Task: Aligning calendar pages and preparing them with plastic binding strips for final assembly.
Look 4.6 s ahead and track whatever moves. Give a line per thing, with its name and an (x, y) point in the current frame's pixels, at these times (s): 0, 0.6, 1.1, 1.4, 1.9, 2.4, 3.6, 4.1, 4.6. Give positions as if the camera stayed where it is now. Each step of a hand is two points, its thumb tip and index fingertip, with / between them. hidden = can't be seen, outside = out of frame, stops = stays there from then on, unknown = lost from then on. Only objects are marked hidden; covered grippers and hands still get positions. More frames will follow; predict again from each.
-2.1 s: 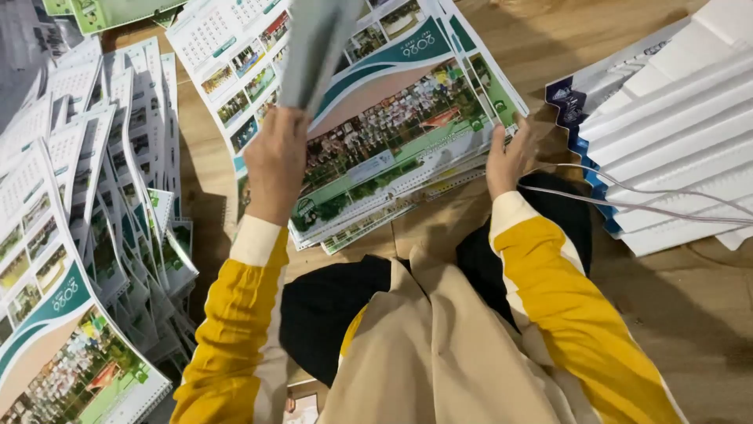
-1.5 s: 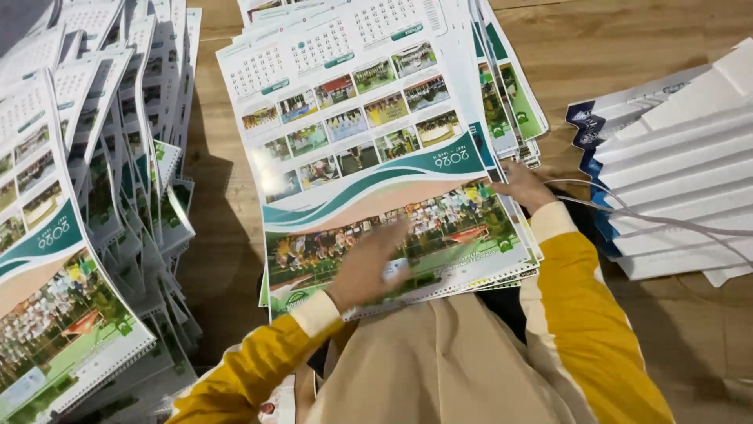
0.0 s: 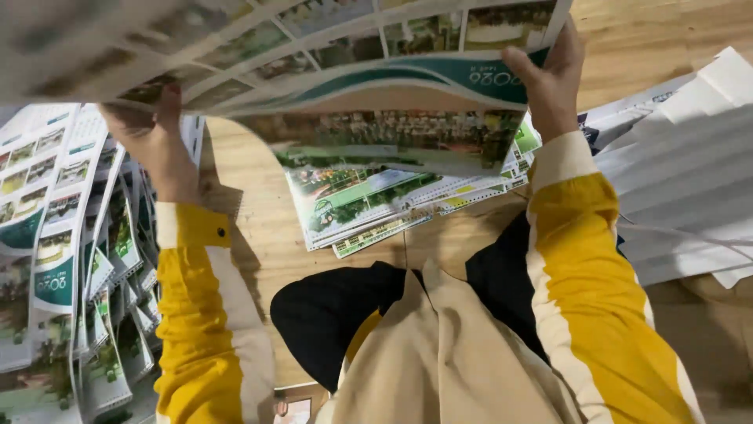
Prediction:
set of 2026 calendar pages: (329, 47) (333, 189) (347, 118) (366, 174) (368, 171) (364, 145) (342, 34) (354, 53) (339, 71)
left hand: (175, 89)/(116, 72) (204, 108)/(198, 99) (227, 106)/(206, 95) (279, 171)/(255, 165) (303, 262)/(291, 250) (286, 217)/(280, 209) (230, 115)/(214, 105) (248, 137)/(222, 123) (235, 116)/(191, 104)
right hand: (508, 55)/(529, 17) (546, 79)/(541, 75) (466, 90)/(488, 77) (473, 173)/(483, 165) (482, 202)/(502, 189) (467, 177)/(487, 166) (499, 71)/(496, 66) (497, 110)/(517, 91) (491, 134)/(497, 115)

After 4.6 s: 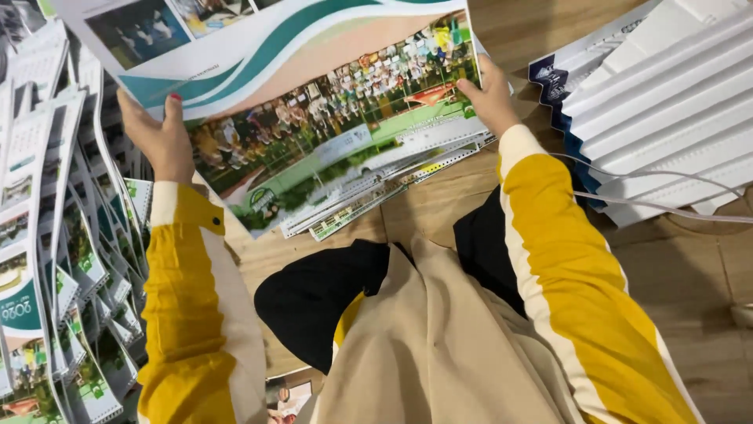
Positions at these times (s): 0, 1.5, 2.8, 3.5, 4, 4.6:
set of 2026 calendar pages: (277, 29) (323, 79) (315, 71) stops
accordion-folded white paper: (659, 112) (659, 112) (659, 112) (650, 67) stops
white charging cable: (653, 208) (653, 208) (633, 165) (685, 143) (649, 200) (659, 205)
left hand: (171, 97)/(117, 89) (316, 240)/(277, 218) (315, 234)/(282, 210) (313, 233)/(280, 210) (314, 233)/(278, 209) (321, 233)/(275, 209)
right hand: (457, 81)/(461, 59) (480, 141)/(483, 120) (735, 183)/(750, 197) (671, 145)/(661, 157) outside (634, 156)/(632, 142)

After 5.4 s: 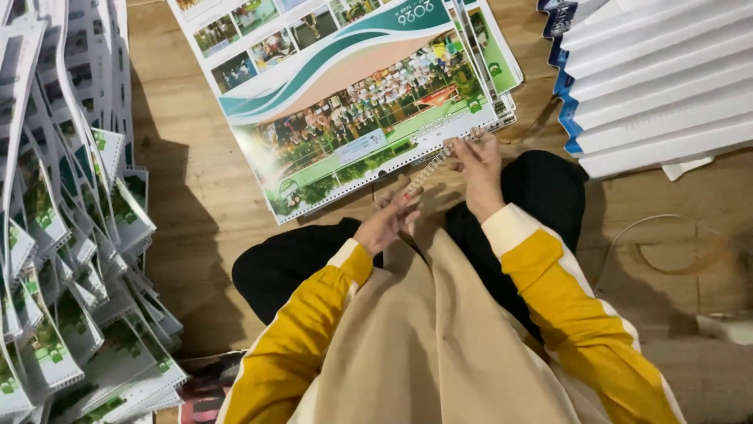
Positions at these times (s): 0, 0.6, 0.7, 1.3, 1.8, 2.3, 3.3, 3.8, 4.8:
clear plastic binding strip: (431, 167) (429, 168) (426, 166) (427, 176) (437, 164) (440, 152) stops
left hand: (408, 197)/(409, 184) (403, 188)/(396, 181) (402, 192)/(392, 188) (419, 177)/(417, 173) (420, 173)/(423, 175) (412, 159)/(420, 165) (411, 165)/(416, 172) (410, 163)/(414, 170) (405, 165)/(404, 172)
right hand: (460, 139)/(474, 135) (458, 144)/(459, 134) (457, 145)/(458, 133) (422, 172)/(430, 154) (465, 146)/(469, 150) (469, 136)/(467, 141) (477, 129)/(476, 136) stops

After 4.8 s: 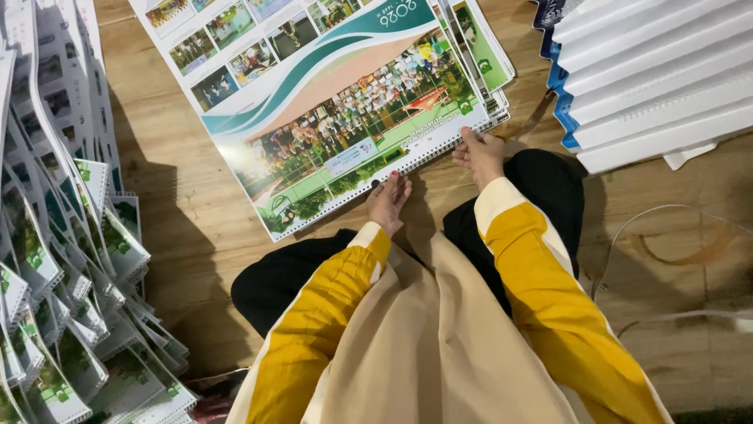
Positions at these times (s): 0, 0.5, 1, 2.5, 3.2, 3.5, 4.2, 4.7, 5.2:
set of 2026 calendar pages: (300, 47) (300, 45) (303, 45) (298, 46) (298, 48) (303, 46) (333, 8) (338, 37) (328, 57)
clear plastic binding strip: (433, 154) (434, 152) (435, 153) (433, 152) (433, 154) (440, 155) (485, 86) (488, 87) (483, 95)
clear plastic binding strip: hidden hidden hidden hidden hidden hidden (687, 101) (673, 112) (380, 192)
left hand: (395, 172)/(395, 178) (393, 168)/(389, 181) (395, 170)/(390, 184) (387, 175)/(384, 185) (386, 175)/(385, 186) (324, 214)/(325, 219) (364, 179)/(370, 178) (353, 202)/(356, 208) (352, 195)/(352, 184)
right hand: (465, 128)/(467, 137) (462, 125)/(464, 136) (460, 135)/(465, 139) (470, 129)/(470, 133) (446, 136)/(451, 145) (449, 140)/(454, 146) (650, 112)/(645, 118) (674, 108)/(671, 108) (412, 185)/(398, 180)

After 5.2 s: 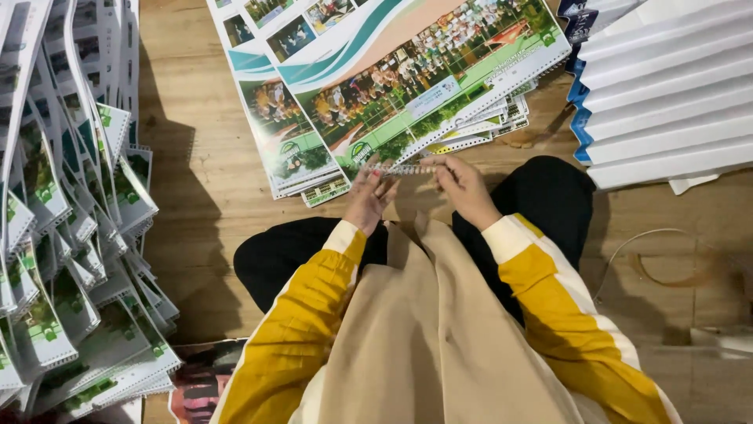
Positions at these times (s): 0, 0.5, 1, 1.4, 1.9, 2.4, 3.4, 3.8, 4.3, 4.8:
clear plastic binding strip: (520, 88) (521, 87) (524, 88) (515, 103) (518, 101) stops
clear plastic binding strip: (406, 170) (396, 182) (409, 180) (397, 190) (394, 179) stops
left hand: (378, 169)/(377, 161) (388, 186)/(389, 182) (356, 188)/(353, 189) (346, 197)/(344, 197) (368, 190)/(369, 192) (363, 192)/(365, 194) stops
right hand: (440, 166)/(427, 159) (430, 162)/(434, 165) (446, 148)/(440, 152) (432, 153)/(427, 160) (428, 151)/(426, 160) stops

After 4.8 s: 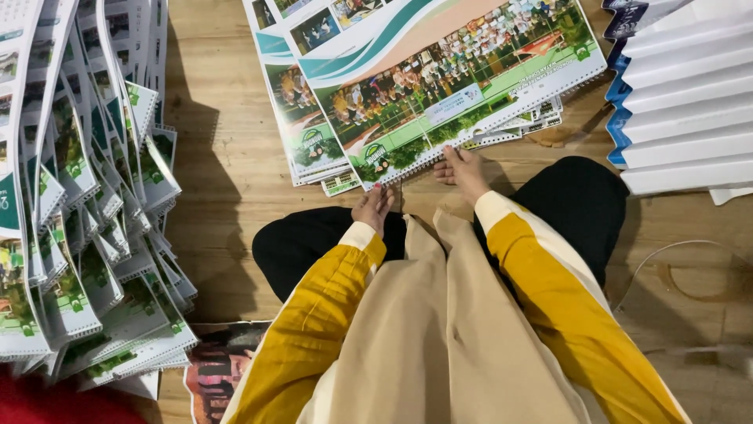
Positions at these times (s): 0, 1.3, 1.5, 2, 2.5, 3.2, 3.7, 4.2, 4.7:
set of 2026 calendar pages: (402, 24) (403, 19) (402, 18) (399, 19) (374, 29) (324, 48) (165, 63) (11, 150) (4, 214)
clear plastic binding strip: (553, 97) (553, 98) (553, 97) (526, 134) (461, 180) (359, 219) (204, 268) (131, 279) (118, 285)
clear plastic binding strip: (414, 168) (416, 170) (415, 170) (389, 184) (328, 199) (190, 176) (8, 235) (23, 351) (43, 365)
left hand: (380, 186)/(379, 190) (380, 184)/(375, 192) (378, 181)/(374, 190) (389, 180)/(392, 185) (372, 173)/(361, 193) (285, 182)/(263, 186) (48, 223)/(6, 248) (11, 348)/(1, 379) (3, 375)/(11, 423)
right hand: (447, 147)/(447, 156) (456, 141)/(465, 149) (469, 141)/(469, 144) (437, 162)/(446, 163) (458, 156)/(469, 152) (462, 170)/(474, 165) (465, 172)/(468, 173) (532, 126)/(543, 106) (530, 111)/(539, 93)

